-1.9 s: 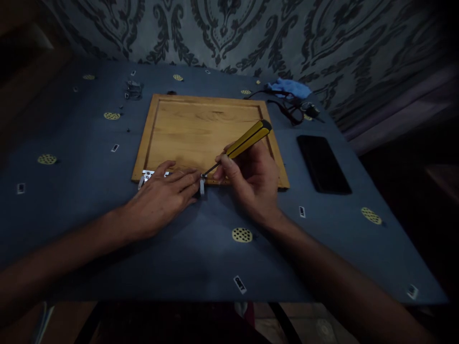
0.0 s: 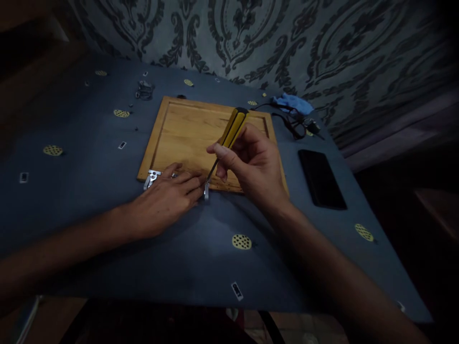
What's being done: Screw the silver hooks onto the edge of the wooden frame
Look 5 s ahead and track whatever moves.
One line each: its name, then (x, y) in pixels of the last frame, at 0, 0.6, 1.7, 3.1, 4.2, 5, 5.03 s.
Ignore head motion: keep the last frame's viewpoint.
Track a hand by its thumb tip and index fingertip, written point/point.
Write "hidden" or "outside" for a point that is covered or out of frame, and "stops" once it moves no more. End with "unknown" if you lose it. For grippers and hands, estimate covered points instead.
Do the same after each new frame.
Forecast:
yellow and black screwdriver: (229, 140) (235, 139) (239, 146) (234, 155) (238, 150) (227, 147) (226, 147)
right hand: (210, 147)/(223, 150) (222, 141)/(227, 146) (223, 148)/(222, 140) (208, 163)/(222, 160) (214, 154)/(230, 154) (211, 159)/(214, 146) (211, 158)/(212, 145)

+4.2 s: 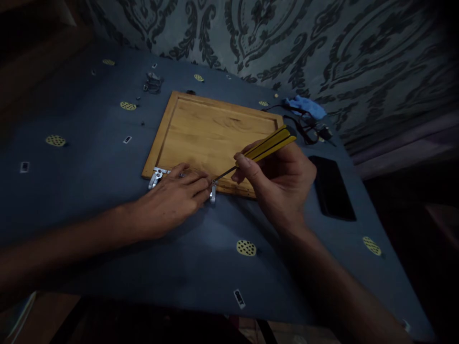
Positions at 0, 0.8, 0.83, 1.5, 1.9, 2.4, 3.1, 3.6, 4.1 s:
yellow and black screwdriver: (256, 154) (245, 150) (244, 150) (244, 146) (254, 148) (249, 151) (244, 157) (245, 157) (242, 161)
right hand: (230, 156)/(245, 157) (226, 162)/(229, 148) (227, 161)/(227, 146) (224, 150)/(236, 148) (235, 150)/(243, 144) (227, 155)/(237, 149) (221, 162)/(229, 163) (226, 163)/(225, 154) (221, 170)/(224, 156)

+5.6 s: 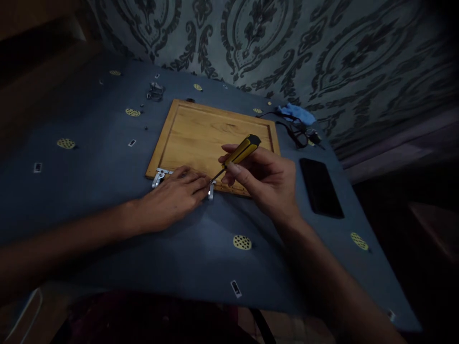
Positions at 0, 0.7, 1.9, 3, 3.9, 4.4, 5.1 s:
yellow and black screwdriver: (237, 157) (252, 151) (235, 149) (243, 148) (227, 146) (225, 145) (217, 142)
right hand: (223, 164)/(221, 154) (236, 151)/(243, 155) (217, 153)/(223, 155) (230, 150)/(236, 153) (206, 152)/(229, 157) (208, 153)/(218, 146) (205, 146)/(214, 155)

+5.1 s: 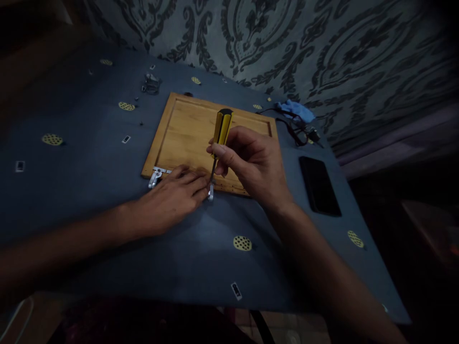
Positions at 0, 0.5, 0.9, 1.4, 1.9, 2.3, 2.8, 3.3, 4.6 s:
yellow and black screwdriver: (219, 140) (223, 140) (238, 138) (231, 143) (231, 144) (231, 145) (235, 145) (246, 143) (244, 149)
right hand: (207, 145)/(215, 154) (205, 147)/(224, 155) (221, 141)/(232, 152) (213, 148)/(229, 158) (214, 153)/(218, 145) (210, 155)/(224, 158) (220, 153)/(223, 148) (223, 146)/(236, 149) (231, 147)/(230, 141)

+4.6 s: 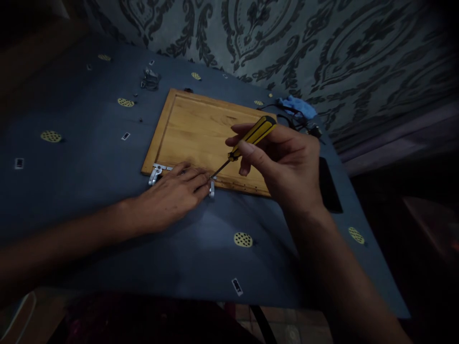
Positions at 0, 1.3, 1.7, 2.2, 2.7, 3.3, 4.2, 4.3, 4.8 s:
yellow and black screwdriver: (246, 143) (246, 143) (251, 142) (247, 143) (247, 145) (232, 136) (231, 138) (232, 139) (250, 142)
right hand: (232, 142)/(232, 136) (228, 143)/(241, 145) (236, 137)/(252, 147) (228, 143)/(248, 150) (227, 152)/(240, 152) (214, 148)/(221, 145) (209, 147)/(231, 147) (212, 144)/(233, 146) (232, 143)/(242, 146)

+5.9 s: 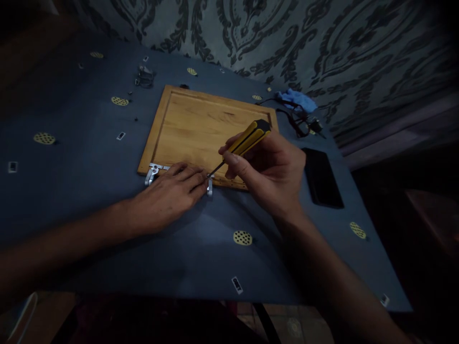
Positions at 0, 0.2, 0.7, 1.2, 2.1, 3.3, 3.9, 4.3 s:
yellow and black screwdriver: (240, 146) (239, 146) (243, 144) (243, 147) (242, 140) hidden (258, 163) (251, 162)
right hand: (220, 154)/(227, 153) (220, 153)/(229, 153) (219, 152)/(232, 151) (216, 153)/(233, 152) (217, 149)/(229, 133) unknown

